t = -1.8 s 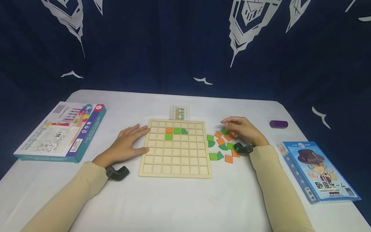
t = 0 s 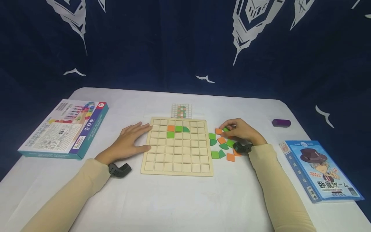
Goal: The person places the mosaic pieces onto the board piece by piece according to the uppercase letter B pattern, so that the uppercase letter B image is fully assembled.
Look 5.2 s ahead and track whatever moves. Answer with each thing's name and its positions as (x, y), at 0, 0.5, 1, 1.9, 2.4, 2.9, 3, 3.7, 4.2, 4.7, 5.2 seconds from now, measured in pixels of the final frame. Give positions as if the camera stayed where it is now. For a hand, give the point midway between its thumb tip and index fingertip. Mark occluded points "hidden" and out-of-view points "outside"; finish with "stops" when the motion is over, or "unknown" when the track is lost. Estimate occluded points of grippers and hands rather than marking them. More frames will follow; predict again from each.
orange square tile: (219, 131) (218, 128) (208, 128) (186, 131) (176, 136) (171, 140) stops
right hand: (225, 133) (223, 130) (214, 129) (191, 133) (182, 137) (178, 140) (178, 141) (176, 142) (180, 138) (199, 127) (219, 119)

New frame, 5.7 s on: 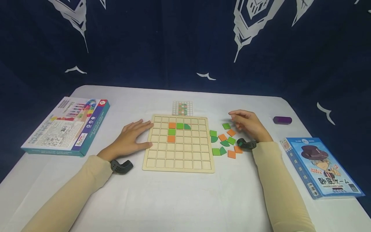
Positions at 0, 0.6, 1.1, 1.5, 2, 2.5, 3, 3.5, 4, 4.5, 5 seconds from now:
light green square tile: (226, 126) (226, 126) (226, 126) (226, 126) (225, 124) (219, 123) (208, 123) (197, 128) (187, 134) (181, 137) (179, 139)
right hand: (233, 116) (235, 119) (234, 126) (233, 127) (232, 126) (226, 124) (216, 125) (203, 129) (193, 135) (188, 138) (186, 140)

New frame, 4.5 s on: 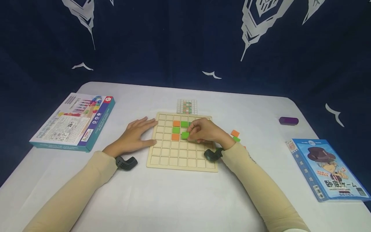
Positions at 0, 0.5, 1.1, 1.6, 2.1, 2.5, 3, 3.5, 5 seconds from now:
dark green quarter-circle tile: (218, 138) (218, 138) (218, 138) (218, 138) (218, 138) (218, 138) (218, 138) (218, 138) (215, 131)
right hand: (192, 137) (190, 139) (190, 139) (197, 132) (213, 130) (222, 131) (224, 137) (225, 139) (219, 132)

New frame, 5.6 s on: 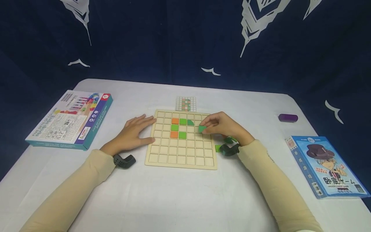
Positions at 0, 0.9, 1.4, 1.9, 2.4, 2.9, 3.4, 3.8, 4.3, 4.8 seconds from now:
dark green quarter-circle tile: (202, 129) (191, 134) stops
right hand: (206, 129) (195, 134) (196, 135) (197, 132) (210, 123) (229, 119) (240, 120) (242, 126) (239, 130) (240, 130)

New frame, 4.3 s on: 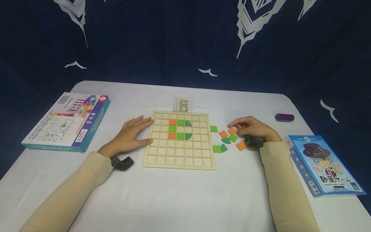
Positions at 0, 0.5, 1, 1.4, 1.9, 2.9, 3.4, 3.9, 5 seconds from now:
orange square tile: (232, 131) (230, 130) (229, 128) (223, 123) (212, 123) (192, 128) (190, 129) stops
right hand: (237, 131) (237, 130) (235, 129) (229, 125) (218, 125) (199, 129) (196, 129) (195, 130) (215, 123)

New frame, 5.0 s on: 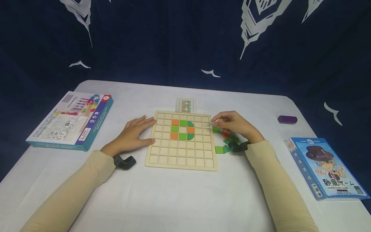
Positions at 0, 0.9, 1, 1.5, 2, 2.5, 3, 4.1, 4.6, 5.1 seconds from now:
light green square tile: (216, 130) (216, 130) (216, 130) (216, 130) (217, 128) (210, 128) (196, 130) (176, 138) (175, 142) (173, 143)
right hand: (217, 124) (223, 129) (223, 130) (222, 131) (223, 130) (216, 129) (204, 132) (183, 140) (182, 143) (181, 144)

